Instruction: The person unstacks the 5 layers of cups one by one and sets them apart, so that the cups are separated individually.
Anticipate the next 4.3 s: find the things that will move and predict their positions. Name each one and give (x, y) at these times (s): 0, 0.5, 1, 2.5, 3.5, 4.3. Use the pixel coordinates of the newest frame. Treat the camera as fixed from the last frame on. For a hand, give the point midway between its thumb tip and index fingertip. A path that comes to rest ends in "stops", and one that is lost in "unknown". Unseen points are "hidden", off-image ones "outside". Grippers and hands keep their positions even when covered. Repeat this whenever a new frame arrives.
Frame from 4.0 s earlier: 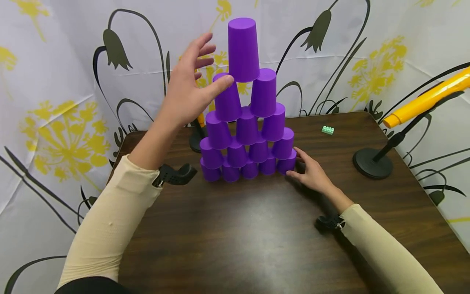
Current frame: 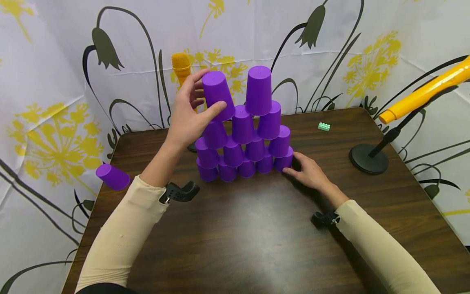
purple plastic cup: (219, 95) (138, 137) (133, 171) stops
purple plastic cup: (258, 91) (258, 91) (258, 91) (258, 91) (256, 88) (147, 158)
left hand: (207, 88) (131, 130) (123, 165) (176, 93) (249, 82) (137, 152)

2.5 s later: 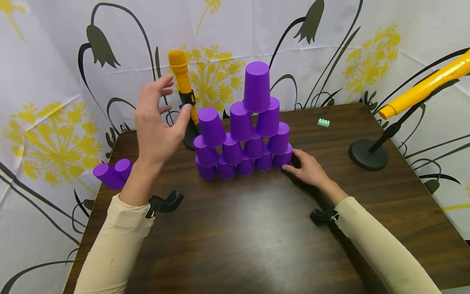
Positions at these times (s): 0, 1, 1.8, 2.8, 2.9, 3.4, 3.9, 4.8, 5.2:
purple plastic cup: (257, 87) (256, 85) (145, 157) (157, 166) (157, 166) (161, 167) stops
purple plastic cup: (212, 127) (212, 127) (212, 127) (212, 127) (212, 127) (212, 127) (212, 127) (188, 135) (124, 169)
left hand: (173, 91) (246, 79) (135, 151) (146, 162) (144, 161) (137, 144) (192, 121) (175, 132) (113, 165)

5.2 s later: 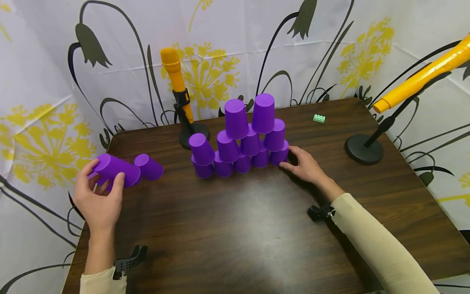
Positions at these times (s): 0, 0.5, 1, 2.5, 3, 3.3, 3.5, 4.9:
purple plastic cup: (117, 170) (100, 195) (100, 195) (111, 192) stops
purple plastic cup: (236, 118) (236, 118) (236, 118) (236, 118) (236, 117) (235, 117) (224, 121) (124, 190)
left hand: (106, 166) (88, 189) (88, 192) (210, 124) (230, 113) (228, 115) (216, 121) (113, 186)

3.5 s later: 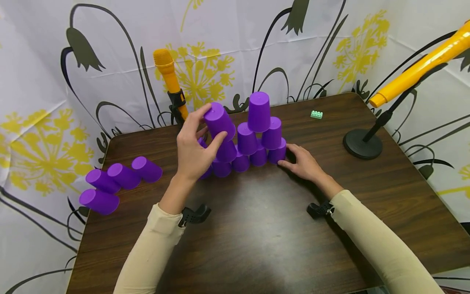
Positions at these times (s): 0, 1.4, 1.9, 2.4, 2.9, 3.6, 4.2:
purple plastic cup: (220, 121) (122, 194) (122, 193) (118, 191) stops
purple plastic cup: (258, 112) (258, 112) (258, 112) (258, 112) (258, 112) (259, 109) (239, 112)
left hand: (210, 121) (111, 189) (108, 189) (118, 162) (225, 128) (255, 106) (232, 109)

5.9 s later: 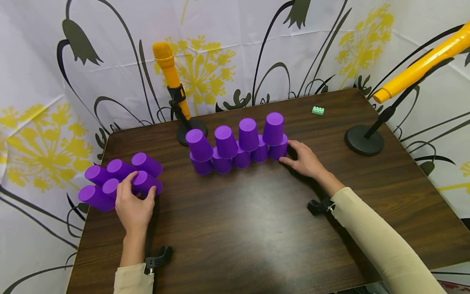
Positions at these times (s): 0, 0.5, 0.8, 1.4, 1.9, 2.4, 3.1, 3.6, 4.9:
purple plastic cup: (199, 145) (199, 145) (199, 145) (201, 144) (201, 145) (157, 170) (86, 223) (92, 222) (92, 220)
left hand: (139, 179) (134, 178) (136, 164) (189, 143) (189, 143) (140, 170) (71, 216) (77, 219) (201, 155)

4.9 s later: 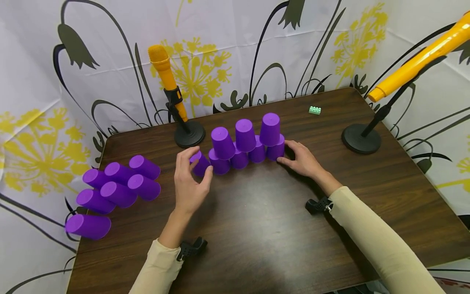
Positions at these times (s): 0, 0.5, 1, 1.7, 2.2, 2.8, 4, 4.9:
purple plastic cup: (222, 143) (224, 143) (221, 145) (117, 205) (116, 215) stops
left hand: (197, 157) (215, 140) (212, 143) (108, 202) (105, 212) (104, 213) (231, 143) (233, 138)

